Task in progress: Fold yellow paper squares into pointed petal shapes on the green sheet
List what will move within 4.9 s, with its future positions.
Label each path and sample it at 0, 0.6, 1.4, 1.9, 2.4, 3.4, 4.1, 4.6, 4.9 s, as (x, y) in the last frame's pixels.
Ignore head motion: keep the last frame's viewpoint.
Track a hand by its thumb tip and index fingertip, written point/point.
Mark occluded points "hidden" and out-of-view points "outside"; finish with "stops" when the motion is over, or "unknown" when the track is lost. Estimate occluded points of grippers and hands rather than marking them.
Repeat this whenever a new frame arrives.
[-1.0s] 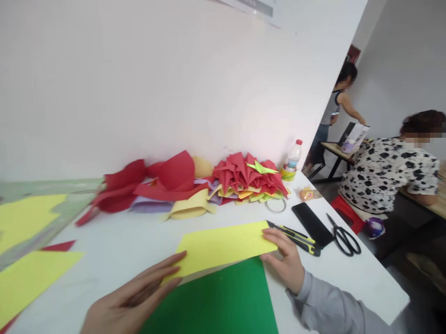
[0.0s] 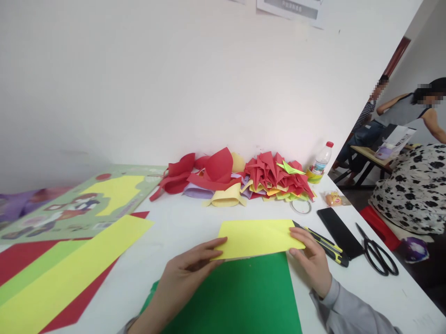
yellow folding paper: (257, 238) (249, 250) (245, 262) (264, 293) (266, 287) (261, 271) (263, 293) stops
left hand: (222, 259)/(222, 256) (221, 257)/(221, 252) (243, 264)/(247, 276) (251, 277)/(259, 285) unknown
right hand: (289, 249)/(290, 235) (297, 244)/(292, 246) (285, 259)/(278, 279) (275, 272)/(274, 283) (277, 269)/(274, 277) (289, 270)/(269, 270) (276, 269)/(276, 278) (277, 262)/(279, 281) (278, 260)/(278, 280)

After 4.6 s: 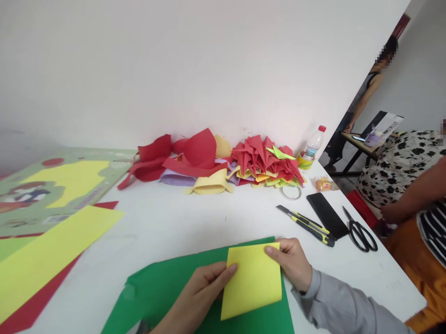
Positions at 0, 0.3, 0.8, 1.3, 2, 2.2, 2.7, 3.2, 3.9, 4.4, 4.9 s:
yellow folding paper: (252, 279) (253, 281) (254, 284) (262, 318) (264, 322) (265, 322) (265, 320) (264, 319) (259, 291) stops
left hand: (243, 265)/(229, 289) (242, 268)/(228, 292) (244, 270)/(229, 294) (253, 299)/(221, 318) (258, 300)/(226, 321) (258, 301)/(226, 322) (257, 297)/(224, 320) (259, 295)/(226, 317) (249, 276)/(223, 297) (240, 264)/(225, 298) (253, 280)/(236, 308)
right hand: (265, 248)/(267, 265) (266, 246)/(266, 265) (263, 252)/(262, 255) (259, 293)/(254, 282) (247, 294)/(249, 291) (247, 294)/(249, 291) (248, 288)/(249, 290) (247, 288)/(251, 288) (268, 246)/(266, 253) (270, 243)/(267, 250) (270, 243)/(265, 250)

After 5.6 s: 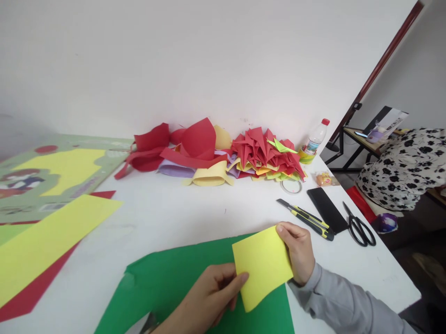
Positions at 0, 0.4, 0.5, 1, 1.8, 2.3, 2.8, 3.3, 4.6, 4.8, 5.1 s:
yellow folding paper: (262, 266) (264, 263) (264, 262) (260, 246) (262, 248) (257, 264) (257, 292) (256, 293) (254, 294) (253, 295) (255, 292)
left hand: (255, 271)/(235, 300) (257, 277)/(236, 301) (258, 280)/(236, 302) (245, 259)/(232, 279) (249, 258)/(231, 285) (252, 270)/(240, 293) (244, 259)/(222, 285) (243, 261)/(222, 287) (244, 265)/(214, 289) (244, 262)/(211, 287) (242, 255)/(216, 281)
right hand: (275, 227)/(272, 235) (278, 224)/(274, 232) (278, 224)/(275, 232) (281, 219)/(278, 231) (279, 219)/(276, 227) (275, 226)/(270, 230) (264, 243)/(263, 249) (262, 248)/(263, 247) (262, 247)/(267, 265) (262, 248)/(265, 263) (263, 242)/(263, 257)

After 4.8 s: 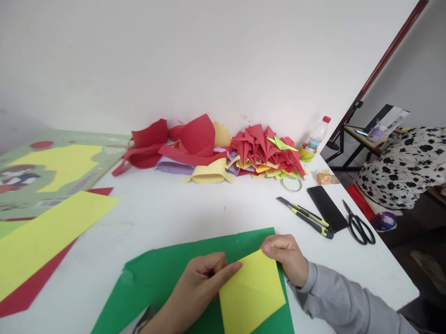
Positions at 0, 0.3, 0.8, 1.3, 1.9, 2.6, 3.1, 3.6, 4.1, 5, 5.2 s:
yellow folding paper: (252, 293) (253, 290) (255, 285) (252, 287) (254, 281) (255, 270) (255, 286) (255, 274) (254, 273) (254, 265) (261, 258)
left hand: (243, 261)/(210, 285) (241, 253)/(215, 279) (242, 251)/(219, 275) (247, 263)/(234, 280) (242, 250)/(227, 278) (235, 247)/(216, 281) (239, 248)/(220, 279) (243, 252)/(227, 277) (245, 255)/(225, 283) (246, 261)/(231, 286) (245, 263)/(228, 288)
right hand: (261, 246)/(264, 262) (263, 241)/(263, 255) (264, 236)/(263, 251) (262, 239)/(261, 253) (267, 233)/(263, 245) (270, 230)/(264, 242) (266, 235)/(263, 249) (268, 231)/(261, 241) (269, 231)/(262, 241) (273, 227)/(270, 242) (276, 222)/(273, 237)

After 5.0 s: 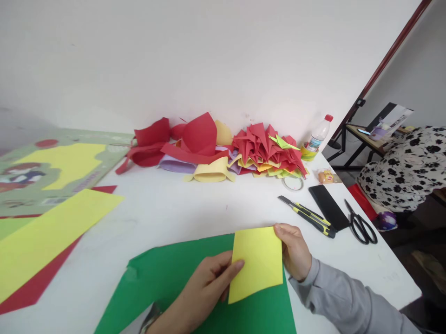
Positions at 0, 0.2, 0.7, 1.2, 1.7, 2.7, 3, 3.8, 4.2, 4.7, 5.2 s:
yellow folding paper: (256, 263) (263, 256) (260, 251) (260, 247) (257, 243) (244, 237) (242, 235) (256, 269) (263, 282) (264, 315) (264, 314)
left hand: (249, 259)/(233, 283) (248, 261)/(230, 285) (250, 263)/(235, 291) (250, 261)/(228, 283) (243, 244)/(224, 274) (255, 256)/(248, 291) (255, 257)/(248, 287) (262, 317)/(256, 310) (262, 332)/(258, 324) (253, 289)/(241, 305) (249, 291)/(236, 306)
right hand: (275, 225)/(272, 240) (279, 221)/(275, 235) (279, 219)/(276, 233) (281, 218)/(276, 231) (279, 218)/(276, 233) (263, 235)/(260, 241) (251, 263)/(247, 254) (270, 229)/(268, 236) (271, 234)/(272, 240) (250, 288)/(255, 302) (257, 284)/(259, 298)

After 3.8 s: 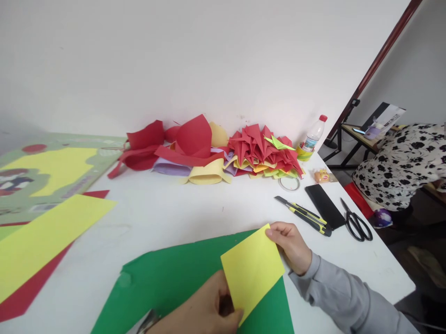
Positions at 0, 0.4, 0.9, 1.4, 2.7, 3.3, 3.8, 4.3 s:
yellow folding paper: (252, 270) (260, 282) (261, 315) (261, 314) (270, 273) (247, 303) (250, 310) (256, 296)
left hand: (258, 317)/(253, 311) (258, 331)/(255, 324) (249, 289)/(237, 306) (246, 291)/(233, 307) (233, 264)/(215, 283) (245, 273)/(231, 293) (248, 276)/(238, 294) (241, 269)/(227, 287)
right hand: (266, 230)/(264, 237) (268, 235)/(268, 241) (247, 288)/(252, 302) (254, 284)/(256, 298) (278, 227)/(279, 234) (250, 264)/(253, 267) (244, 275)/(251, 287) (257, 246)/(261, 258)

